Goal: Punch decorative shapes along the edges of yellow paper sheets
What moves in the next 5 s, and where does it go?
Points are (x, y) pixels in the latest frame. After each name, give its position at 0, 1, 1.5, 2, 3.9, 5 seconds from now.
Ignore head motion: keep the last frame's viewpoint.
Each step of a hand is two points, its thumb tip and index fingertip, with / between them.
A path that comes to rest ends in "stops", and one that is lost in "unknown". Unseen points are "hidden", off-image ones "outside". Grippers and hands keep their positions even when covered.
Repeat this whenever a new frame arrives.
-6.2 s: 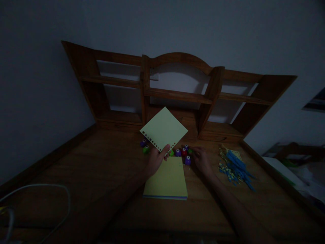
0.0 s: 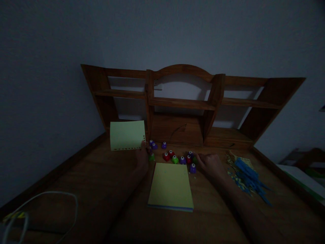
yellow paper sheet with punched edges: (127, 136) (129, 136) (130, 135) (130, 136) (139, 133) (145, 134)
left hand: (146, 141)/(149, 148) (147, 142)/(150, 148) (148, 142)/(150, 149) (148, 142)/(150, 148) (155, 143)/(158, 152) (156, 146)/(159, 155)

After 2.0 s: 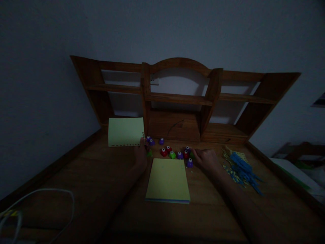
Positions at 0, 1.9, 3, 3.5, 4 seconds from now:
yellow paper sheet with punched edges: (126, 132) (135, 128) (142, 130) (144, 124) hidden
left hand: (145, 138)/(147, 144) (152, 139)/(155, 148) (153, 142)/(156, 150) (153, 141)/(154, 149) unknown

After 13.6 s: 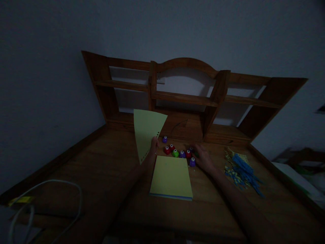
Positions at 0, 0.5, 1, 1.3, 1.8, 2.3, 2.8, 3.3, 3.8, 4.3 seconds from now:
yellow paper sheet with punched edges: hidden (149, 131) (158, 127) (154, 126) (157, 130) (158, 126) (159, 123) (172, 131) (175, 134) (175, 135)
purple craft punch: (191, 149) (191, 149) (194, 147) (199, 144) (199, 145) (199, 146) (195, 146) (179, 158) stops
right hand: (193, 153)/(190, 147) (194, 153)/(191, 148) (195, 150)/(194, 144) (200, 146)/(200, 142) (198, 147)/(198, 142) (198, 148)/(198, 142) (194, 148)/(195, 143) (178, 165)/(178, 155) (179, 164)/(179, 155) (179, 163)/(180, 155)

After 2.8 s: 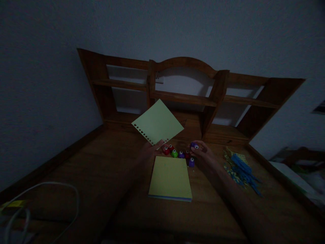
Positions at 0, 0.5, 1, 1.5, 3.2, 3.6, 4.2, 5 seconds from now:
yellow paper sheet with punched edges: (158, 123) (171, 131) (174, 135) (175, 136) (174, 140) (174, 140) (174, 140) (171, 135)
purple craft punch: (194, 146) (178, 158) (178, 158) (179, 157) (180, 157) (180, 158) (182, 159) (181, 156)
left hand: (163, 141)/(166, 142) (169, 149)/(168, 154) (171, 152)/(168, 155) (172, 152)/(169, 156) (174, 158)/(172, 156) unknown
right hand: (193, 148)/(194, 143) (177, 166)/(177, 156) (178, 165)/(178, 156) (178, 164)/(179, 156) (181, 159)/(181, 160) (180, 160)/(180, 161) (181, 160)/(181, 159) (180, 159)/(179, 155)

